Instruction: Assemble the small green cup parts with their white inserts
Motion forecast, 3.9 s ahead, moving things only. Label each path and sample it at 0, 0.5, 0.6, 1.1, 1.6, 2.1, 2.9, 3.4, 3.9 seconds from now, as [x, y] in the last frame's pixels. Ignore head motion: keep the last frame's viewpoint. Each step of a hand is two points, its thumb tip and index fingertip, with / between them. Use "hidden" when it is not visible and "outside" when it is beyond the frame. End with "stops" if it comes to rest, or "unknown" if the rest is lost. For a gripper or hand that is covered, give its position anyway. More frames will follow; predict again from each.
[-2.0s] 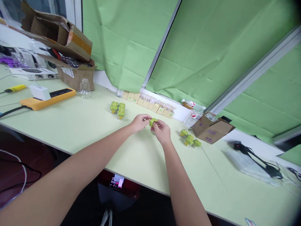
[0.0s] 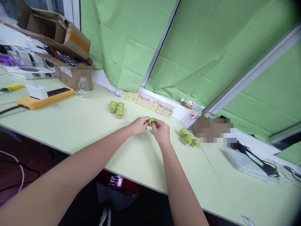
small green cup part: [151, 122] [151, 125] [151, 124] [152, 123] [154, 123] [153, 124] [154, 121] [155, 119] [147, 115]
left hand: [148, 123]/[150, 125] [147, 127]/[149, 129] [147, 127]/[149, 129] [148, 125]/[150, 127] [147, 126]/[149, 127] [146, 126]/[147, 128] [156, 121]/[153, 125] [152, 119]/[150, 122] [145, 115]/[141, 117]
right hand: [154, 122]/[150, 123] [153, 126]/[150, 126] [153, 126]/[151, 126] [153, 124]/[153, 125] [149, 124]/[152, 119] [148, 125]/[150, 120] [155, 117]/[154, 120] [160, 117]/[158, 120] [152, 126]/[154, 122]

